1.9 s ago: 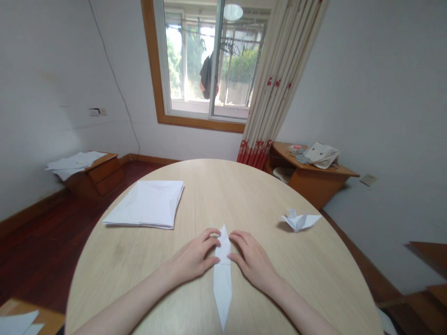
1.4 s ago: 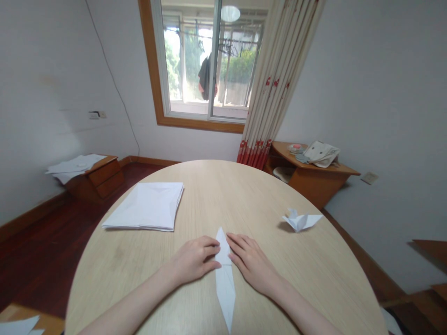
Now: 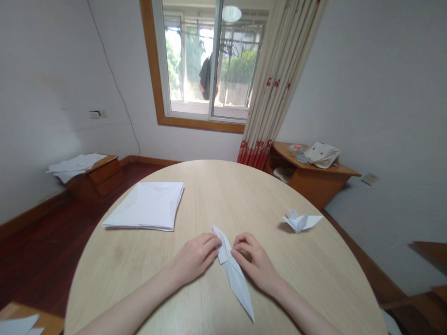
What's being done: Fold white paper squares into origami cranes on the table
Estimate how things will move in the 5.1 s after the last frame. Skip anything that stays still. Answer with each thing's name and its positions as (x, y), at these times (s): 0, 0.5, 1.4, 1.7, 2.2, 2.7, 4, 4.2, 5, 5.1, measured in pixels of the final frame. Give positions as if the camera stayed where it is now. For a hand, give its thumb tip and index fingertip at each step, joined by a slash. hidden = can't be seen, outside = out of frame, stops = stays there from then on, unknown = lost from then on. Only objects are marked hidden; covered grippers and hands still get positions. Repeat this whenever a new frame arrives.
white origami paper crane: (230, 265) (232, 254) (224, 269) (223, 269) (222, 268) (222, 268) (225, 263) (225, 259) (225, 248) (225, 247)
left hand: (217, 250)/(223, 248) (216, 250)/(228, 232) (219, 249)/(220, 247) (218, 252)/(220, 246) (217, 251)/(223, 245) (213, 255)/(222, 255) (212, 273)/(222, 268) (213, 270)/(222, 268) (216, 257)/(223, 240) (216, 257)/(222, 235)
right hand: (233, 249)/(233, 259) (239, 252)/(231, 251) (236, 257)/(224, 252) (234, 258)/(223, 255) (233, 260)/(220, 257) (233, 261)/(221, 263) (231, 270)/(224, 269) (232, 267)/(225, 268) (234, 257)/(225, 253) (234, 256)/(227, 250)

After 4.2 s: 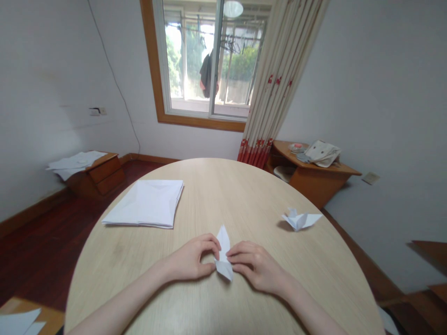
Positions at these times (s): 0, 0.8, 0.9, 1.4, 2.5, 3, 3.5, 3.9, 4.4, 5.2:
white origami paper crane: (223, 256) (224, 245) (224, 244) (223, 245) (224, 243) (226, 239) (226, 238) (224, 240) stops
left hand: (212, 267)/(220, 265) (215, 254)/(222, 237) (215, 255)/(221, 233) (215, 256)/(221, 245) (221, 253)/(222, 251) (221, 254)/(224, 242) (223, 250)/(217, 227) (226, 249)/(221, 252) (226, 251)/(226, 256) (226, 252)/(225, 254)
right hand: (231, 264)/(224, 265) (232, 254)/(224, 250) (233, 253)/(226, 247) (233, 253)/(226, 234) (235, 242)/(235, 256) (231, 246)/(235, 255) (232, 246)/(235, 255) (232, 246)/(227, 245) (235, 246)/(231, 246) (229, 257)/(225, 253)

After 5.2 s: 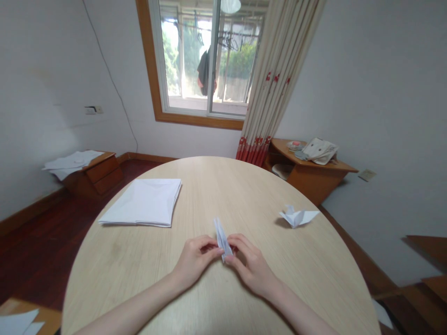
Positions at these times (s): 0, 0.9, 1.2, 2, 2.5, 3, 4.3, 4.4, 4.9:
left hand: (223, 250)/(223, 252) (220, 245)/(224, 248) (222, 245)/(226, 246) (218, 243)/(221, 239) (219, 239)/(224, 241) (222, 242)/(224, 245) (217, 237)/(213, 243) (218, 237)/(211, 241) (214, 236)/(206, 241)
right hand: (227, 254)/(222, 250) (230, 250)/(224, 242) (230, 251)/(225, 241) (231, 249)/(225, 239) (228, 255)/(223, 237) (231, 252)/(219, 241) (231, 246)/(229, 248) (231, 245)/(229, 247) (234, 246)/(239, 253)

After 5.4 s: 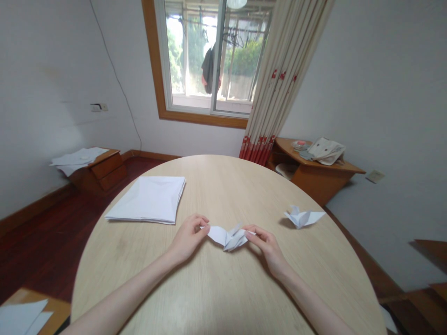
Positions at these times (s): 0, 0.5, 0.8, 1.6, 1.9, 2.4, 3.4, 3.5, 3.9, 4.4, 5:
white origami paper crane: (228, 239) (228, 232) (226, 232) (230, 234) (230, 237) (232, 234) (230, 242) (230, 242) (229, 246) stops
left hand: (209, 227)/(207, 233) (203, 225)/(201, 233) (201, 225)/(199, 233) (205, 230)/(204, 241) (209, 232)/(209, 247) (218, 237)/(212, 253) (216, 233)/(218, 236) (216, 233)/(219, 237) (217, 238)/(220, 229) (217, 244)/(224, 239) (214, 243)/(218, 246)
right hand: (245, 232)/(244, 240) (251, 227)/(252, 236) (250, 227)/(252, 237) (252, 226)/(251, 224) (255, 230)/(252, 222) (245, 236)/(244, 239) (245, 235)/(241, 240) (244, 235)/(240, 240) (242, 237)/(239, 243) stops

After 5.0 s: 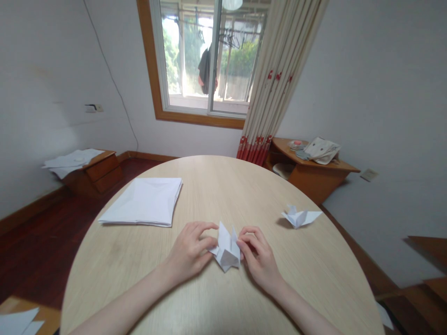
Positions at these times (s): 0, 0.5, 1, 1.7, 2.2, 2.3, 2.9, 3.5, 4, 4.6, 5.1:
white origami paper crane: (227, 249) (228, 244) (227, 245) (235, 256) (243, 250) (248, 248) (299, 237) (306, 235) stops
left hand: (210, 245)/(215, 249) (212, 250)/(218, 246) (219, 242)/(218, 242) (224, 248)/(222, 256) (241, 262)/(224, 227) (245, 265)/(229, 236) (282, 227)/(272, 238) (286, 230)/(284, 236) (294, 230)/(284, 228) (273, 203)/(266, 210) (204, 186)/(202, 186)
right hand: (240, 240)/(236, 248) (242, 239)/(239, 247) (241, 242)/(235, 248) (248, 238)/(242, 237) (254, 225)/(253, 236) (263, 223)/(262, 237) (322, 234)/(318, 237) (329, 229)/(331, 241) (328, 229)/(326, 232) (342, 217)/(340, 210) (254, 188)/(252, 181)

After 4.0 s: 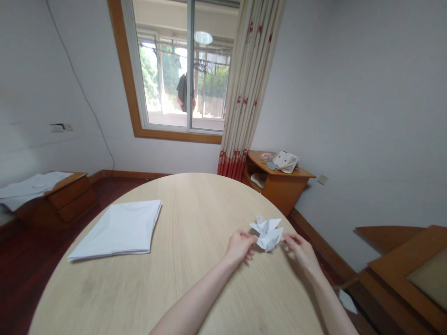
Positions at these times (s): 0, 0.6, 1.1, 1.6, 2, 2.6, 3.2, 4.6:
white paper square: (122, 228) (122, 228) (122, 228) (122, 228) (128, 227) (128, 228) (128, 224) (193, 243)
left hand: (259, 238)/(251, 238) (238, 218)/(235, 224) (178, 212)/(177, 210) (115, 223)/(115, 216) (110, 232)/(99, 223) (102, 236)/(94, 229) (94, 234)/(99, 226) (165, 242)/(160, 226)
right hand: (283, 234)/(283, 237) (286, 225)/(286, 218) (219, 209)/(218, 202) (167, 215)/(166, 210) (147, 236)/(152, 220) (148, 241)/(148, 222) (152, 239)/(144, 224) (216, 241)/(213, 227)

